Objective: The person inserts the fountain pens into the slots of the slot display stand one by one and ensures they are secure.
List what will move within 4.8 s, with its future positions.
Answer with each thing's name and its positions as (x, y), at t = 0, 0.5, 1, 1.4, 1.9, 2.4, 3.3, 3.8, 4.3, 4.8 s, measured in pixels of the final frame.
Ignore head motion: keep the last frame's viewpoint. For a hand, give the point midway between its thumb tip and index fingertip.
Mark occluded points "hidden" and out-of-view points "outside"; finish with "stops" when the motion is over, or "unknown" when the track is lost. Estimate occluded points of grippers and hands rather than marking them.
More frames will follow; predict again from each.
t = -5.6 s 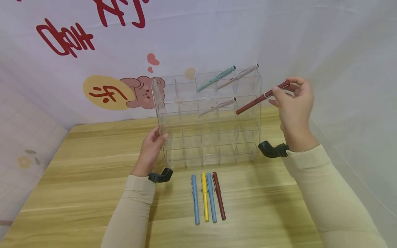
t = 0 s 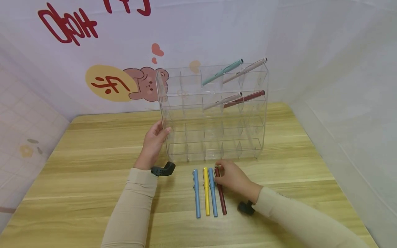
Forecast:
dark red fountain pen: (221, 192) (221, 191) (223, 190) (225, 186) (227, 178) (231, 162) (237, 128) (238, 119) (232, 119) (226, 123)
right hand: (215, 173) (214, 175) (215, 175) (219, 169) (225, 159) (233, 143) (252, 114) (255, 109) (247, 111) (239, 116)

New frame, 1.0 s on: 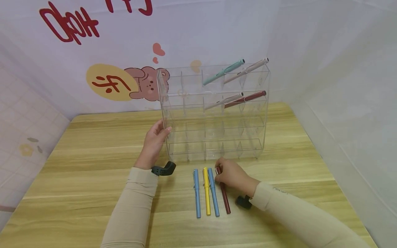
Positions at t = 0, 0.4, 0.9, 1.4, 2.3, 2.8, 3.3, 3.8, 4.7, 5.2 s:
dark red fountain pen: (223, 190) (225, 186) (228, 178) (231, 162) (238, 128) (239, 119) (233, 119) (227, 123) (224, 126) (225, 127)
right hand: (216, 175) (219, 169) (225, 159) (233, 143) (253, 114) (256, 109) (248, 111) (240, 116) (235, 120) (235, 121)

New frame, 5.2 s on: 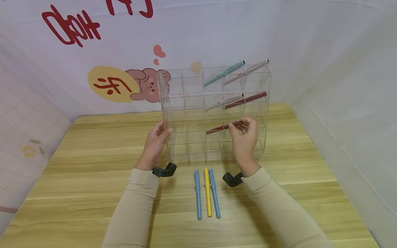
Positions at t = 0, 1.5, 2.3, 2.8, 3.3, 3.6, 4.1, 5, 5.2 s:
light blue fountain pen: (215, 193) (215, 193) (215, 193) (215, 193) (216, 193) (222, 193) (223, 192) (227, 175) (232, 167)
right hand: (235, 122) (225, 162) (212, 172) (209, 175) (210, 177) (212, 178) (212, 177) (226, 155) (234, 149)

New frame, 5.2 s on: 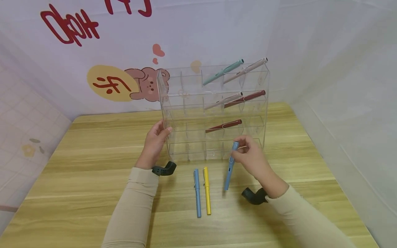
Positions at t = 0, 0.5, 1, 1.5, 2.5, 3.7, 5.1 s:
light blue fountain pen: (231, 166) (246, 143) (263, 124) (266, 117) (249, 122) (244, 124) (244, 127)
right hand: (233, 148) (255, 127) (279, 113) (284, 109) (264, 116) (257, 119) (223, 162)

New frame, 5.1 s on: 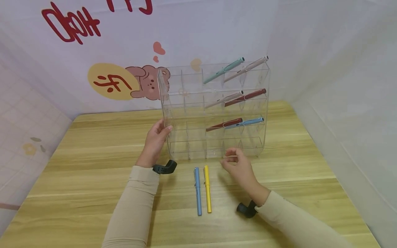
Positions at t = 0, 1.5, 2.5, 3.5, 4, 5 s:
yellow fountain pen: (208, 189) (208, 189) (212, 188) (217, 178) (222, 166) (233, 143)
right hand: (224, 158) (202, 171) (205, 173) (214, 157) (225, 147) (249, 132)

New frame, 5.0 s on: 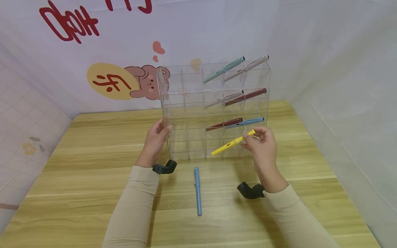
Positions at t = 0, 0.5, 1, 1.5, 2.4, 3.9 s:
yellow fountain pen: (234, 143) (233, 140) (229, 143) (226, 145) stops
right hand: (249, 132) (249, 135) (243, 139) (238, 142) (236, 145) (223, 165)

